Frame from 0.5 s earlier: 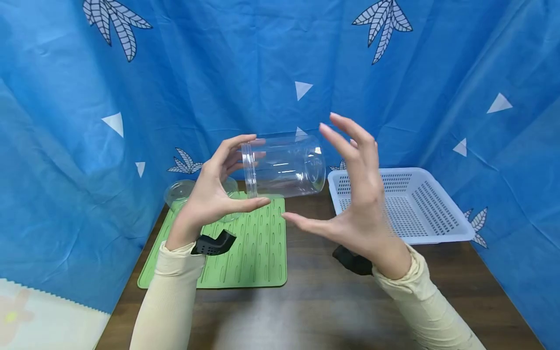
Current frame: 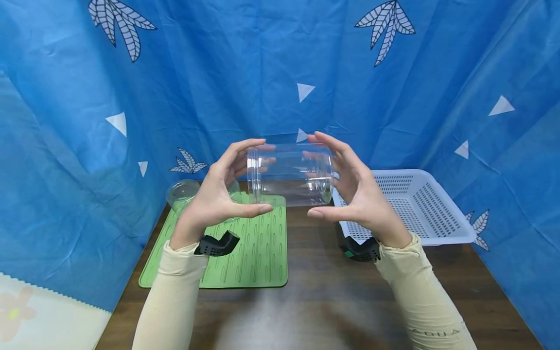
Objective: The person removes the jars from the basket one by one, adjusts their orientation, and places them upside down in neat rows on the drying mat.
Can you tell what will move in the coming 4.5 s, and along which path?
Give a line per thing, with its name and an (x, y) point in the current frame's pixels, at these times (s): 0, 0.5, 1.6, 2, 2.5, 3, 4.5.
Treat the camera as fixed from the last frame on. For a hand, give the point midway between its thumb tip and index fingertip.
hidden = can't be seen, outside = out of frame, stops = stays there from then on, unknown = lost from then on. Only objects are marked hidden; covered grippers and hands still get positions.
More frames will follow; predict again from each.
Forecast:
clear plastic jar: (291, 174) (289, 176) (269, 170) (263, 177) (260, 188) (259, 196) (257, 197)
left hand: (267, 175) (265, 175) (222, 200) (207, 219) (188, 242) (178, 263) (177, 269)
right hand: (312, 173) (311, 173) (268, 162) (259, 168) (253, 179) (250, 187) (246, 190)

